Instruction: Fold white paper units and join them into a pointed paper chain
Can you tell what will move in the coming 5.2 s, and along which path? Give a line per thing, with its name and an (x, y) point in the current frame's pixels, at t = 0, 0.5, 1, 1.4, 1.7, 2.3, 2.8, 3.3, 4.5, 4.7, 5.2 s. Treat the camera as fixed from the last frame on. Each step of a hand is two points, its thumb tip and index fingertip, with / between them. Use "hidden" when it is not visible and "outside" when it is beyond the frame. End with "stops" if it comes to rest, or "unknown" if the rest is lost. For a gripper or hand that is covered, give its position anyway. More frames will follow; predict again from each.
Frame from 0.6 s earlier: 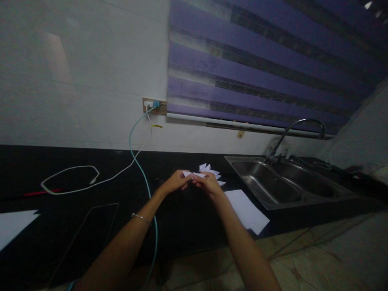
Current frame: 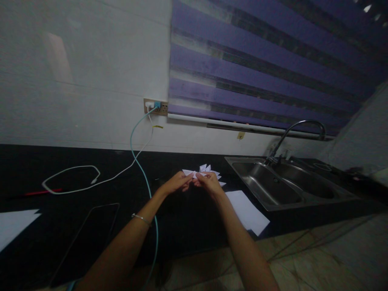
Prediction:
small folded white paper unit: (192, 174) (193, 174) (192, 175) (189, 181) (191, 179) (193, 180) (193, 179) (198, 183) (214, 186) stops
left hand: (193, 173)/(190, 184) (189, 168)/(185, 182) (189, 168)/(189, 180) (190, 176)/(191, 170) (192, 176)/(192, 173) (193, 177)/(191, 177) (193, 175)/(191, 176) (192, 176)/(191, 182) stops
right hand: (196, 174)/(195, 177) (199, 172)/(195, 177) (198, 174)/(195, 176) (196, 180)/(194, 179) (197, 179)/(195, 176) (195, 181)/(194, 180) (196, 180)/(194, 182) (206, 183)/(203, 184) (231, 196)/(239, 184) (235, 210)/(238, 202) (243, 214)/(240, 196)

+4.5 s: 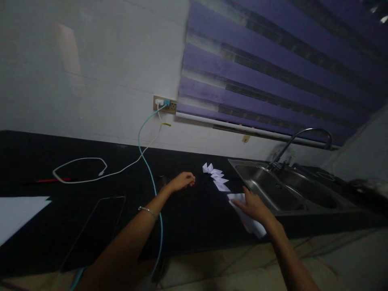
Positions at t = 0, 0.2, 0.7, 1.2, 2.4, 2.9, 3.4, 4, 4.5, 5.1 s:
white paper sheet: (239, 203) (239, 203) (237, 207) (242, 209) (198, 176) (198, 180) (198, 177) stops
left hand: (195, 179)/(194, 183) (195, 179)/(194, 184) (195, 179)/(194, 183) (196, 178)/(194, 183) (191, 173)/(193, 168) (186, 162)/(197, 178) (197, 178)/(199, 177) (197, 176)/(197, 177) stops
right hand: (234, 198)/(242, 187) (237, 212)/(240, 204) (245, 216)/(243, 199) (252, 209)/(247, 204) (204, 176)/(201, 172) (206, 175)/(204, 172) (211, 169)/(207, 166) (205, 171)/(204, 178) stops

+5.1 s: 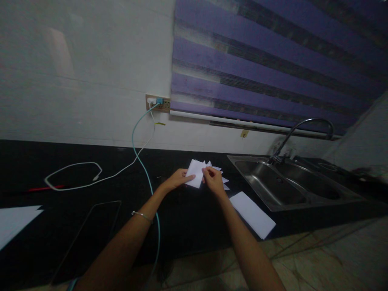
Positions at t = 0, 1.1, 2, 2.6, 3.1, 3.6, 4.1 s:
left hand: (197, 177)/(197, 179) (195, 176)/(190, 189) (194, 173)/(195, 182) (191, 167)/(194, 176) (190, 165)/(192, 173) (189, 170)/(191, 168) (189, 164)/(194, 171)
right hand: (204, 169)/(204, 177) (208, 169)/(206, 173) (204, 171)/(204, 177) (203, 173)/(204, 180) (199, 175)/(201, 180) (202, 174)/(199, 169) (203, 173)/(199, 171)

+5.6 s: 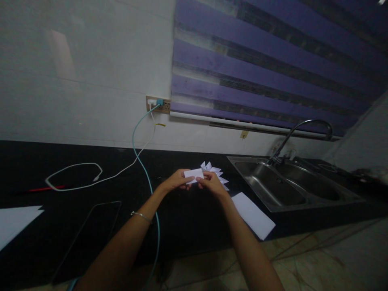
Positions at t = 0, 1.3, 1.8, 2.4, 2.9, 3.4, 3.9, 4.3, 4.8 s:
left hand: (195, 178)/(196, 178) (196, 175)/(195, 184) (195, 176)/(189, 189) (197, 179)/(188, 190) (190, 166)/(189, 174) (192, 170)/(193, 173) (189, 181)/(195, 174) (192, 177)/(194, 180) (193, 179)/(192, 188)
right hand: (197, 179)/(196, 180) (200, 173)/(198, 180) (201, 173)/(200, 177) (201, 174)/(205, 181) (197, 178)/(196, 183) (192, 180)/(195, 168) (193, 179)/(191, 167) (195, 177)/(193, 173) (196, 180)/(196, 177)

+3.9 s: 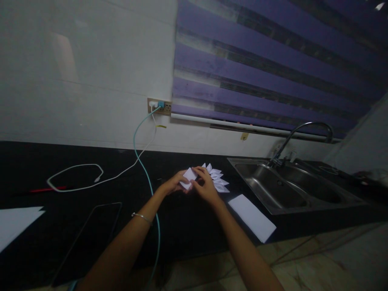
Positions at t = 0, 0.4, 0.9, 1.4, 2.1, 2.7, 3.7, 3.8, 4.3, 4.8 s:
left hand: (189, 183)/(195, 176) (192, 178)/(194, 181) (193, 181)/(192, 189) (195, 178)/(195, 172) (196, 176)/(197, 174) (197, 176)/(197, 173) (197, 177)/(197, 174) (196, 175)/(197, 176) (195, 174)/(195, 175) (193, 170)/(194, 170)
right hand: (193, 180)/(192, 169) (196, 179)/(194, 174) (196, 181)/(196, 179) (199, 179)/(199, 175) (198, 178)/(198, 175) (199, 176)/(199, 174) (201, 176)/(200, 174) (200, 177)/(199, 175) (200, 178)/(199, 175) (198, 180)/(198, 179)

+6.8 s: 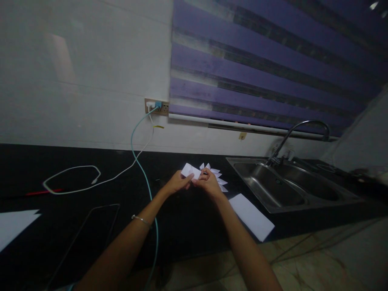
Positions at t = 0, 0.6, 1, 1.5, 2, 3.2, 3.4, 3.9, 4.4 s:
left hand: (195, 175)/(190, 184) (196, 181)/(193, 188) (196, 177)/(194, 183) (196, 178)/(193, 178) (193, 172)/(191, 177) (191, 171)/(190, 171) (192, 171)/(189, 172) (194, 173)/(187, 161) (195, 172)/(193, 176)
right hand: (194, 181)/(202, 175) (194, 187)/(194, 186) (192, 187)/(189, 185) (192, 187)/(193, 186) (192, 186)/(191, 183) (199, 173)/(197, 172) (199, 174)/(197, 174) (198, 177)/(203, 172) (198, 177)/(201, 172)

